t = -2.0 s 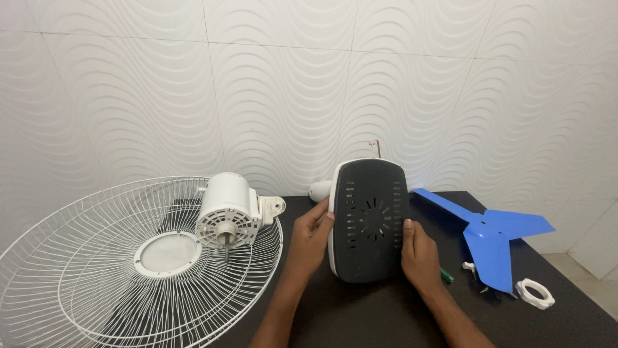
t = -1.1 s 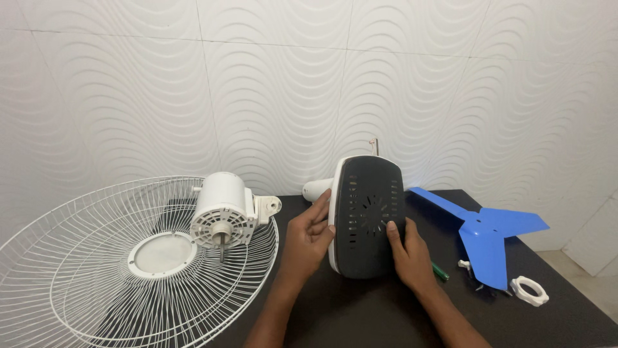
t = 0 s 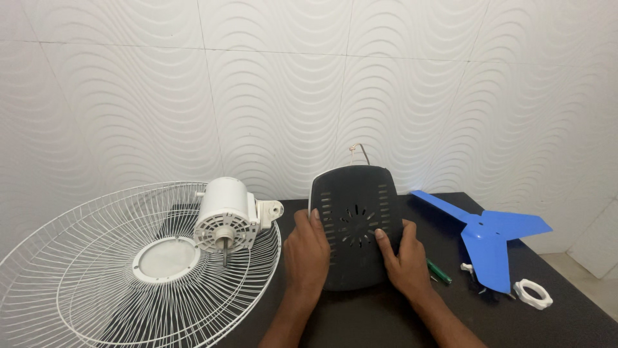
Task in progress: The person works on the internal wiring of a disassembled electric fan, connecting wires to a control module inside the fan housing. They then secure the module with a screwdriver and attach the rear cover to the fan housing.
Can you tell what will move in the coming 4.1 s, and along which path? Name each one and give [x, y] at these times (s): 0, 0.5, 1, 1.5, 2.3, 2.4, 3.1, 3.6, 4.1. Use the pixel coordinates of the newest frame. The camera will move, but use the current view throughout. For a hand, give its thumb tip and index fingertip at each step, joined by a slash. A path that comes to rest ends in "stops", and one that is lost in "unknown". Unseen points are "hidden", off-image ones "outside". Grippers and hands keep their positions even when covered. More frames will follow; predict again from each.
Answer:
small metal screw: [434, 280] [434, 280] [434, 280] [434, 280] [415, 242] [408, 220] [382, 169] [378, 167] [376, 168]
left hand: [316, 212]/[315, 222] [337, 216]/[314, 217] [333, 219]/[313, 229] [334, 217]/[314, 227] [335, 217]/[315, 227] [334, 218]/[317, 228] [333, 217]/[314, 230] stops
right hand: [380, 231]/[391, 225] [376, 233]/[390, 227] [392, 231]/[392, 232] [450, 274]/[448, 270] [417, 239]/[420, 240] [411, 215]/[413, 214] [385, 175]/[386, 168] stops

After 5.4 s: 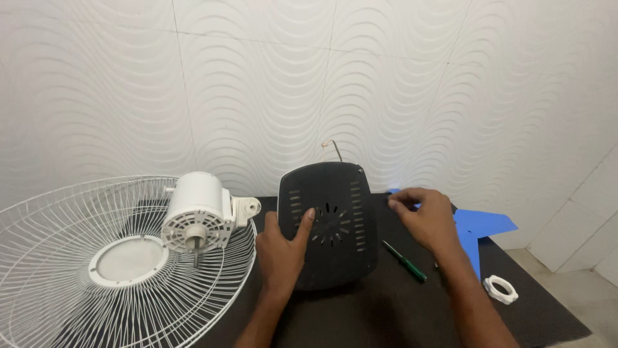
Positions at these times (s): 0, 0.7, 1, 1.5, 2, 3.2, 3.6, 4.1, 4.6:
green-handled screwdriver: [405, 261] [413, 189] [396, 187] [392, 187] [391, 177] [389, 181] [390, 179] [389, 174] [386, 167]
right hand: [393, 206]/[392, 201] [407, 193]/[412, 190] [392, 186]/[398, 183] [388, 184]/[393, 182] [384, 177]/[388, 172] [382, 180]/[385, 175] [385, 179]/[388, 175] [382, 177]/[387, 174] [375, 173]/[393, 151]

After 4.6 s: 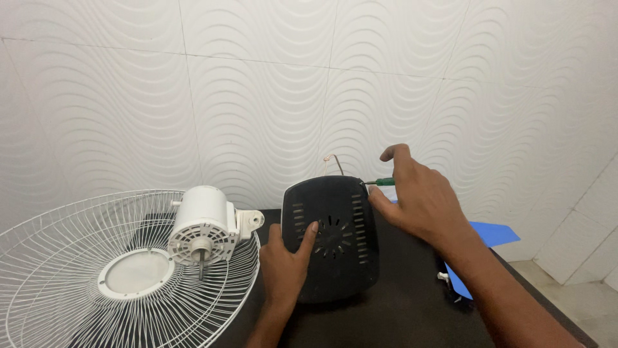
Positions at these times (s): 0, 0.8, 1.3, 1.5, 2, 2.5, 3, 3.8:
right hand: [376, 187]/[393, 165] [386, 192]/[395, 174] [372, 191]/[396, 196] [382, 196]/[393, 179] [369, 189]/[393, 197] [377, 189]/[397, 191] [381, 181]/[398, 170] [380, 177]/[404, 187]

